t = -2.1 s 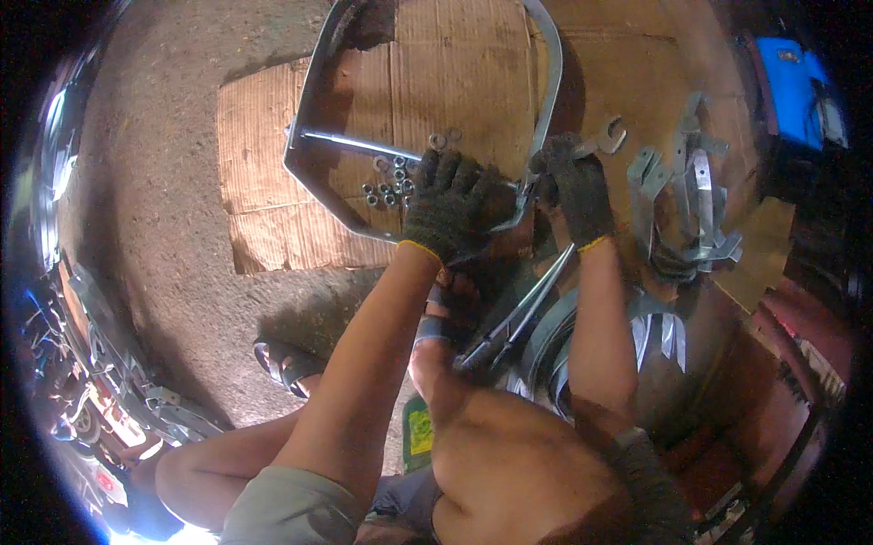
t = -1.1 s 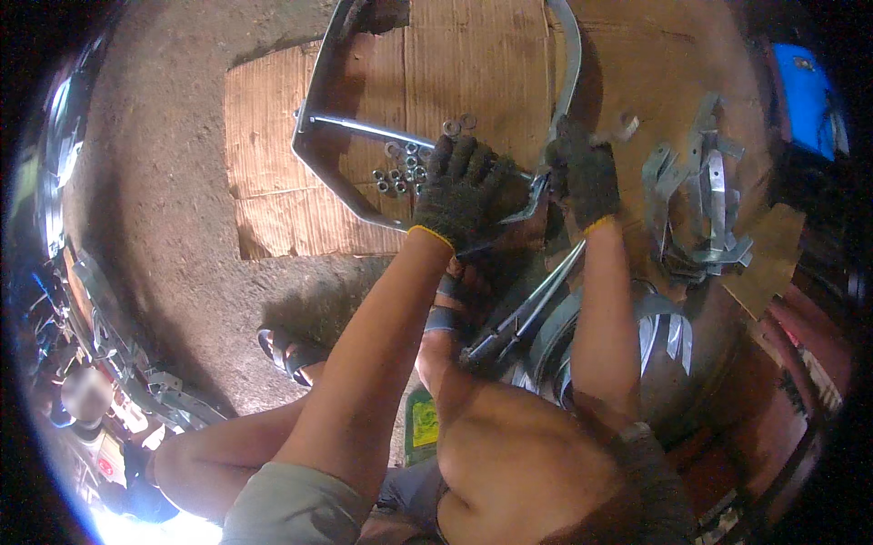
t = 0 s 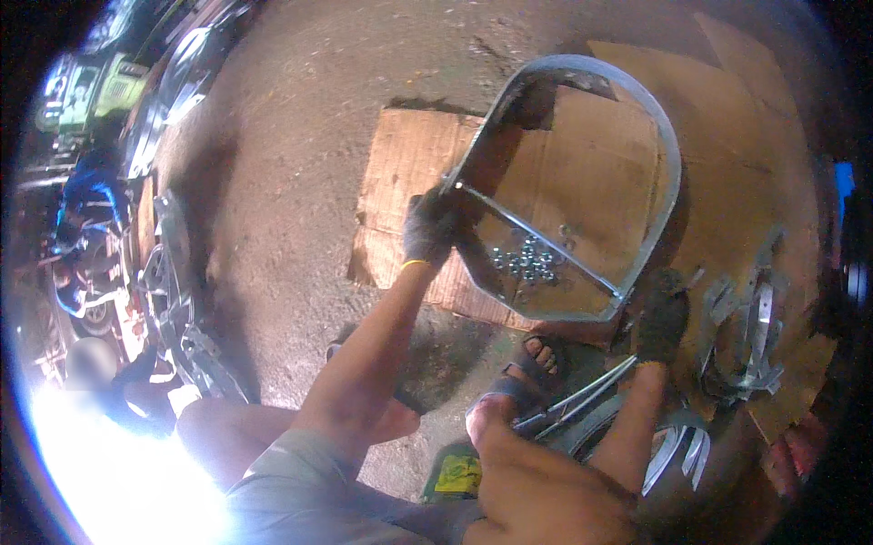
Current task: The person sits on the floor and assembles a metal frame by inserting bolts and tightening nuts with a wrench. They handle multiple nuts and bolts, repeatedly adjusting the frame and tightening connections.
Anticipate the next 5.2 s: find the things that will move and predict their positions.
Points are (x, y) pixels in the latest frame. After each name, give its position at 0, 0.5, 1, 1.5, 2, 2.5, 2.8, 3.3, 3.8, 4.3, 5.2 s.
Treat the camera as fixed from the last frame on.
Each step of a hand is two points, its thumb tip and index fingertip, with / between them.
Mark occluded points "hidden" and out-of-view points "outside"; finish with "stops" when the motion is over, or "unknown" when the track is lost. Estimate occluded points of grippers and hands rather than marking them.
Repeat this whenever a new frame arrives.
silver double open-end wrench: (668, 292) (537, 249) (509, 245) (532, 220) (532, 190) (504, 247) (520, 205) (584, 264) (680, 326) (638, 353) (647, 358)
D-shaped metal frame with cross bolt: (563, 191) (569, 202) (564, 200) (569, 199) (566, 200) (567, 200) (569, 200) (569, 202) (570, 207) (569, 208) (579, 210)
left hand: (461, 209)/(449, 189) (479, 228)/(464, 215) (479, 224)/(464, 209) (481, 223)/(464, 205) (474, 224)/(462, 207) (482, 219)/(461, 200) (484, 223)/(465, 200) (469, 228)/(457, 204) (461, 229)/(457, 200) (462, 225)/(458, 200) (473, 227)/(468, 199)
right hand: (655, 279)/(652, 282) (521, 245)/(520, 233) (486, 269)/(486, 243) (519, 201)/(514, 212) (545, 155)/(535, 179) (479, 242)/(478, 236) (489, 188)/(490, 204) (579, 245)/(573, 258) (673, 311)/(667, 312) (637, 335)/(634, 333) (665, 329)/(657, 336)

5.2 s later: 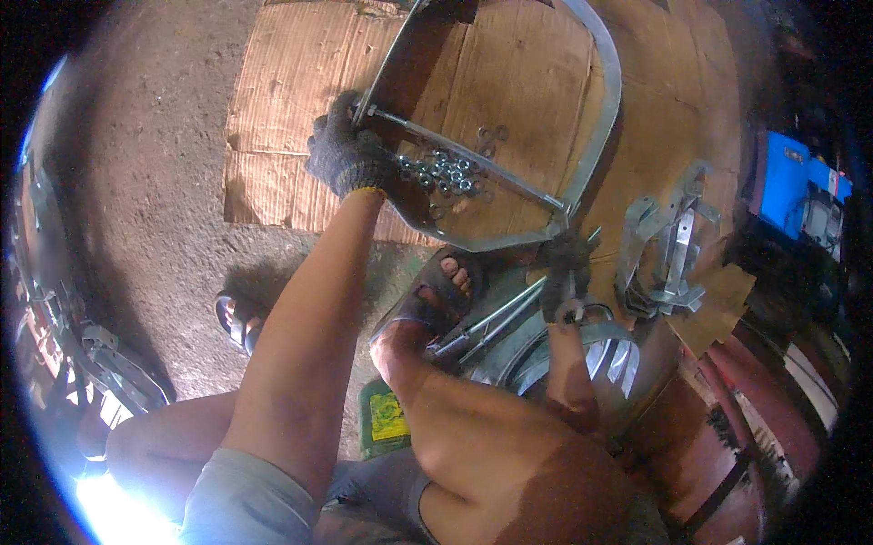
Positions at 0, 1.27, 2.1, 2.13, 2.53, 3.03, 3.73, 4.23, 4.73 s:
silver double open-end wrench: (569, 270) (427, 142) (395, 128) (398, 130) (392, 166) (443, 108) (439, 75) (433, 106) (406, 131)
D-shaped metal frame with cross bolt: (491, 112) (480, 101) (477, 99) (478, 100) (468, 102) (475, 100) (483, 100) stops
left hand: (362, 132)/(355, 100) (373, 122)/(351, 103) (370, 115)/(352, 106) (369, 115)/(352, 107) (369, 121)/(351, 106) (361, 127)/(345, 108) (364, 127)/(352, 107) stops
right hand: (586, 241)/(578, 248) (396, 155)/(390, 127) (369, 118)/(373, 115) (370, 119)/(373, 117) (371, 141)/(369, 134) (412, 84)/(400, 99) (427, 44)/(417, 72) (387, 89)/(383, 105) (367, 124)/(373, 114)

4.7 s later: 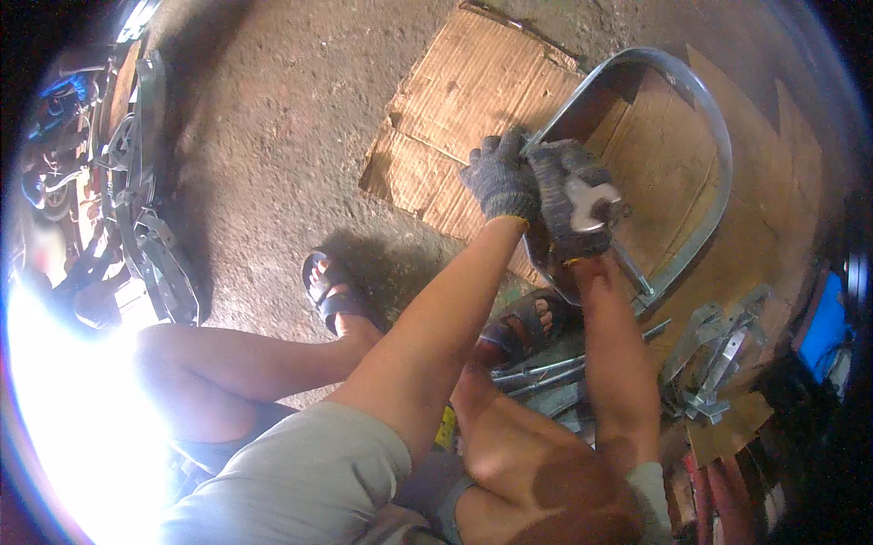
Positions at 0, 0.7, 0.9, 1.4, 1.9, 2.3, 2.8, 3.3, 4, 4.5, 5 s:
silver double open-end wrench: (570, 184) (603, 169) (550, 190) (600, 129) (712, 298) (696, 305) (687, 319) (629, 348) (692, 296) (629, 343) (652, 343)
right hand: (543, 164)/(546, 157) (583, 137)/(570, 153) (534, 176)/(539, 158) (555, 111)/(546, 131) (735, 292)/(729, 299) (713, 290)/(702, 303) (705, 308)/(694, 317) (690, 328)/(679, 333) (699, 291)/(696, 292) (622, 336)/(623, 329) (650, 337)/(652, 326)

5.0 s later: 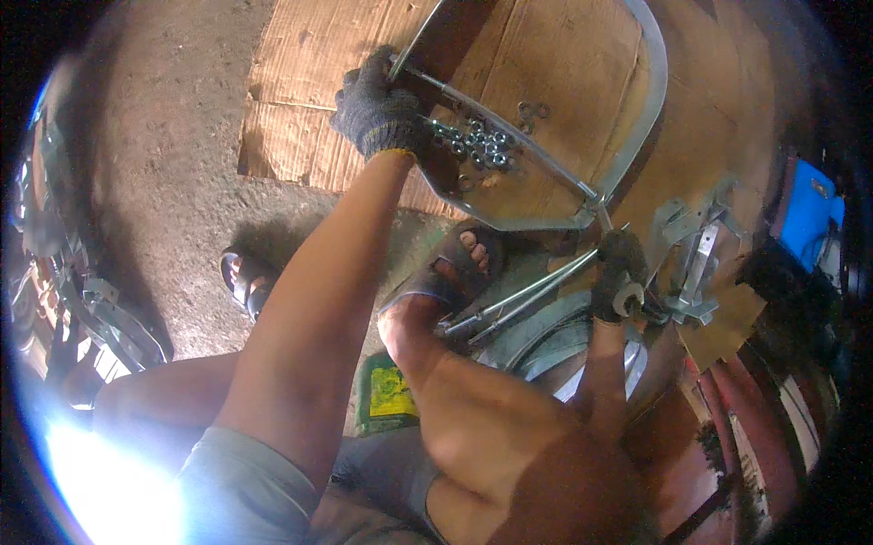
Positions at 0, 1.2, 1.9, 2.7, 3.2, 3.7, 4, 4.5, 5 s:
silver double open-end wrench: (617, 256) (648, 222) (574, 215) (499, 74) (464, 80) (388, 144) (403, 130) (462, 83) (472, 81)
left hand: (403, 82)/(387, 54) (399, 81)/(390, 56) (412, 81)/(398, 61) (411, 87)/(399, 63) (416, 85)/(401, 62) (422, 81)/(399, 61) (424, 78)/(398, 60) (413, 85)/(396, 63) (415, 87)/(400, 64)
right hand: (612, 251)/(612, 237) (644, 215)/(639, 224) (560, 230)/(563, 214) (471, 79)/(472, 71) (435, 70)/(436, 76) (352, 157)/(362, 133) (374, 150)/(384, 121) (422, 82)/(429, 79) (445, 65)/(445, 75)

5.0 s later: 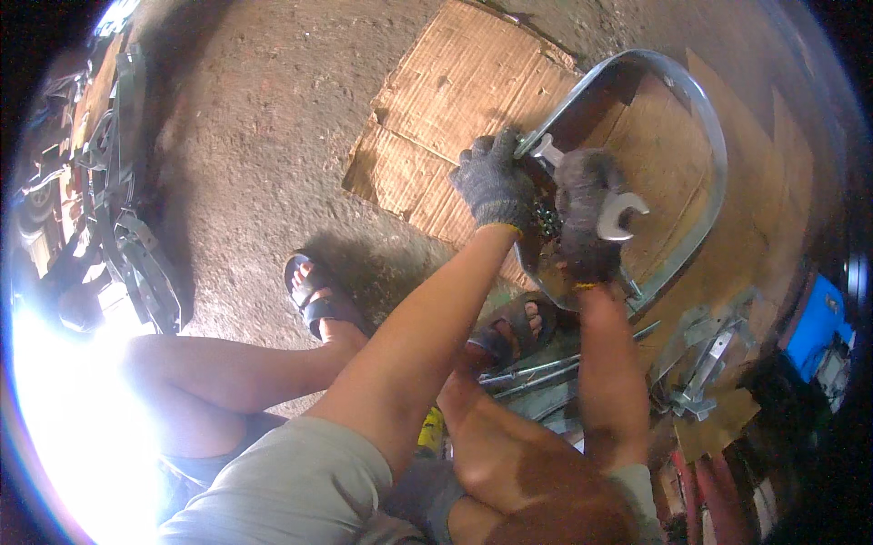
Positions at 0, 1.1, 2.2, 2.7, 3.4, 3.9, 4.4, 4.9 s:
silver double open-end wrench: (587, 185) (599, 135) (607, 133) (552, 202) (638, 174) (683, 353) (684, 322) (624, 356)
D-shaped metal frame with cross bolt: (621, 183) (620, 181) (623, 185) (621, 185) (622, 186) (621, 198) (604, 194) (605, 194)
left hand: (521, 162)/(513, 137) (512, 163)/(510, 134) (516, 160)/(513, 136) (523, 158)/(516, 130) (518, 163)/(513, 135) (603, 260)/(621, 234) (619, 277)/(611, 269) (615, 274)/(606, 268)
right hand: (571, 167)/(566, 172) (621, 90)/(614, 116) (622, 85)/(609, 118) (531, 194)/(533, 179) (662, 147)/(652, 169) (696, 351)/(682, 355) (691, 314)/(683, 316) (631, 371)/(627, 355)

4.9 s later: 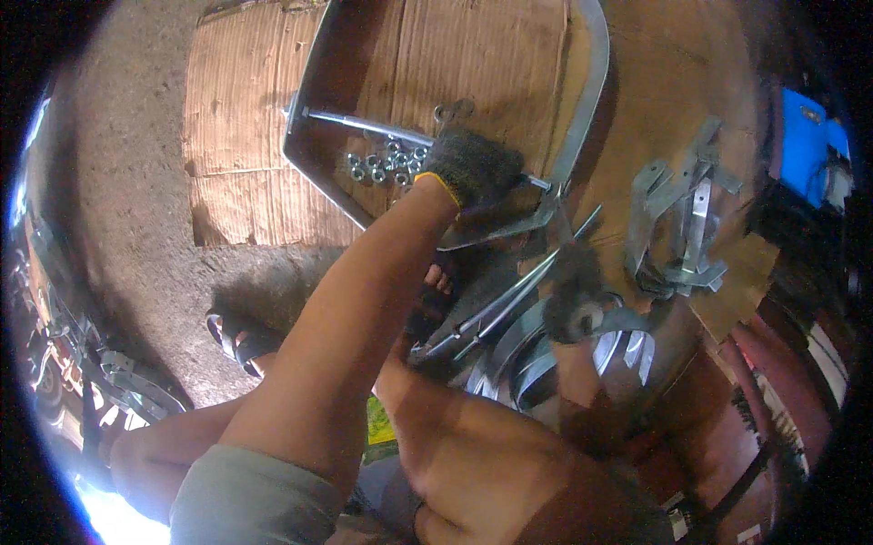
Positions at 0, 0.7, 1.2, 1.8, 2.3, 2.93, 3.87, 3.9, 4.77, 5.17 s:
silver double open-end wrench: (574, 266) (616, 175) (553, 270) (557, 271) (548, 269) (538, 274) (608, 240) (615, 239) (626, 234) (601, 223)
D-shaped metal frame with cross bolt: (447, 99) (444, 97) (445, 99) (441, 100) (445, 100) (448, 81) (444, 93) (448, 94) (451, 99) (438, 98)
right hand: (591, 279)/(577, 263) (631, 156)/(618, 157) (536, 274)/(539, 256) (563, 267)/(559, 260) (547, 278)/(545, 267) (537, 276)/(544, 255) (621, 247)/(626, 226) (631, 241)/(635, 221) (634, 237)/(641, 226) (637, 236)/(611, 226)

